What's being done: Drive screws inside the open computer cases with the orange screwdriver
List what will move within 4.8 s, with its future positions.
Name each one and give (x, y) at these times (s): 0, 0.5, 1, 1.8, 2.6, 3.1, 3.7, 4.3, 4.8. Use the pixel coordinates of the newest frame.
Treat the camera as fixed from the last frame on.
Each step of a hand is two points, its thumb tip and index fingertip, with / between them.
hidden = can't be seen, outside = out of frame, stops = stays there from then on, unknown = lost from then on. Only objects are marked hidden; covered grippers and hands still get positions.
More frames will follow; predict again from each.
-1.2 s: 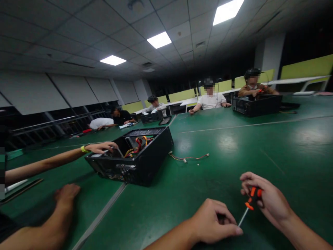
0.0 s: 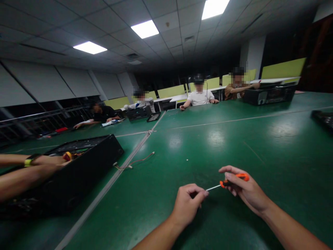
orange and black screwdriver: (226, 183) (223, 179) (225, 183) (222, 181) (225, 187) (226, 188) (223, 183) (219, 177) (225, 187)
left hand: (207, 191)/(206, 201) (207, 191)/(206, 200) (206, 192)/(206, 200) (206, 192)/(207, 204) (209, 197)/(207, 200) (210, 198)/(208, 202) (208, 193)/(209, 205) (207, 190)/(209, 202) (209, 194)/(210, 201)

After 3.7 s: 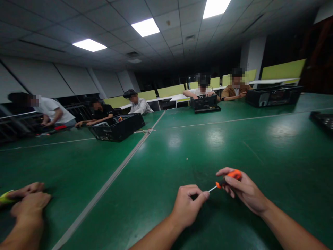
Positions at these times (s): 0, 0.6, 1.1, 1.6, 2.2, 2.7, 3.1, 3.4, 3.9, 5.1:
orange and black screwdriver: (222, 183) (218, 176) (224, 187) (223, 187) (220, 183) (217, 181) (218, 184) (220, 190) (218, 189) (214, 188)
right hand: (225, 177)/(218, 176) (224, 177)/(217, 175) (224, 178)/(217, 176) (224, 178)/(217, 176) (224, 178)/(217, 177) (224, 178)/(217, 176) (222, 180)/(216, 178) (223, 181)/(216, 179) (220, 183)/(215, 182) (217, 189)/(215, 182)

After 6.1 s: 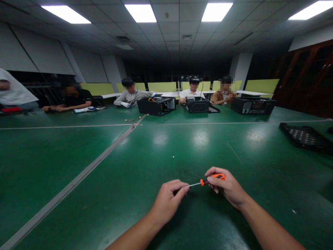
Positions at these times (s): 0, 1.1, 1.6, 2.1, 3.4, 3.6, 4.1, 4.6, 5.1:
orange and black screwdriver: (206, 181) (206, 182) (204, 180) (204, 180) (202, 179) (205, 185) (201, 180) (200, 178) (202, 182)
left hand: (189, 187)/(192, 194) (189, 189)/(189, 197) (188, 186)/(187, 200) stops
right hand: (207, 178)/(207, 177) (208, 180)/(204, 177) (207, 182)/(204, 177) (206, 182)/(203, 178) (205, 184)/(202, 179) (205, 184)/(201, 180) (205, 186)/(201, 180) stops

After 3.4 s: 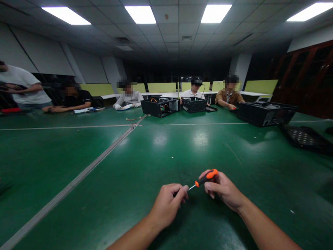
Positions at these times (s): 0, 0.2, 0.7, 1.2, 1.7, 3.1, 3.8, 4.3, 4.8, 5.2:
orange and black screwdriver: (201, 181) (204, 186) (200, 181) (199, 179) (201, 183) (201, 189) (202, 182) (202, 182) (204, 187) (203, 190)
left hand: (188, 188)/(188, 202) (190, 191)/(188, 200) (189, 190)/(188, 203) (189, 189)/(188, 202) (190, 190)/(188, 201) (191, 193)/(189, 199) (188, 189)/(189, 200) (189, 191)/(191, 207) (190, 197)/(193, 200) (190, 199)/(190, 200)
right hand: (204, 185)/(201, 180) (204, 185)/(200, 181) (203, 187)/(200, 181) (203, 188)/(199, 182) (203, 189)/(199, 182) (202, 189)/(198, 183) (204, 183)/(203, 179) (204, 185)/(201, 175) (203, 190)/(199, 180) (204, 200)/(197, 179)

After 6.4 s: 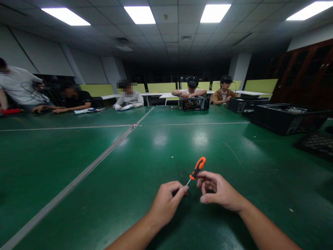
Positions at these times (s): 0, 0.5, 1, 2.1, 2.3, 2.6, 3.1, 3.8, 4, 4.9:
orange and black screwdriver: (195, 173) (198, 219) (201, 214) (194, 176) (201, 190) (201, 195) (200, 195) (191, 172) (191, 172) (194, 177)
left hand: (187, 187)/(186, 200) (189, 195)/(178, 200) (191, 197)/(183, 202) (190, 194)/(187, 206) (190, 198)/(188, 202) (189, 199)/(185, 201) (190, 198)/(187, 201) (188, 188)/(185, 202) (188, 190)/(187, 198) (189, 190)/(186, 202)
right hand: (200, 204)/(193, 179) (201, 213)/(191, 180) (200, 212)/(190, 180) (199, 206)/(192, 176) (201, 208)/(192, 175) (201, 212)/(192, 176) (200, 210)/(192, 175) (200, 200)/(193, 174) (200, 199)/(194, 175) (202, 208)/(193, 173)

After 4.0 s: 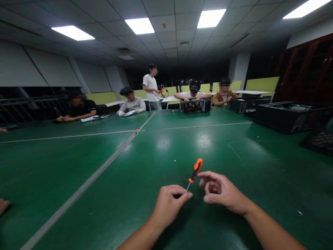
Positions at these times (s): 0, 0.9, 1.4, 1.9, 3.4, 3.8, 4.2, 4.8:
orange and black screwdriver: (194, 175) (198, 180) (204, 195) (202, 184) (196, 178) (198, 180) (200, 182) (201, 183)
left hand: (192, 193)/(192, 201) (193, 194)/(190, 206) (195, 201)/(190, 205) (195, 196)/(194, 208) (191, 189)/(189, 200) (192, 190)/(193, 199) stops
right hand: (204, 202)/(197, 178) (206, 211)/(196, 176) (206, 213)/(195, 176) (206, 211)/(196, 176) (205, 208)/(196, 185) (203, 205)/(197, 191) (201, 200)/(197, 193) (202, 185)/(196, 180)

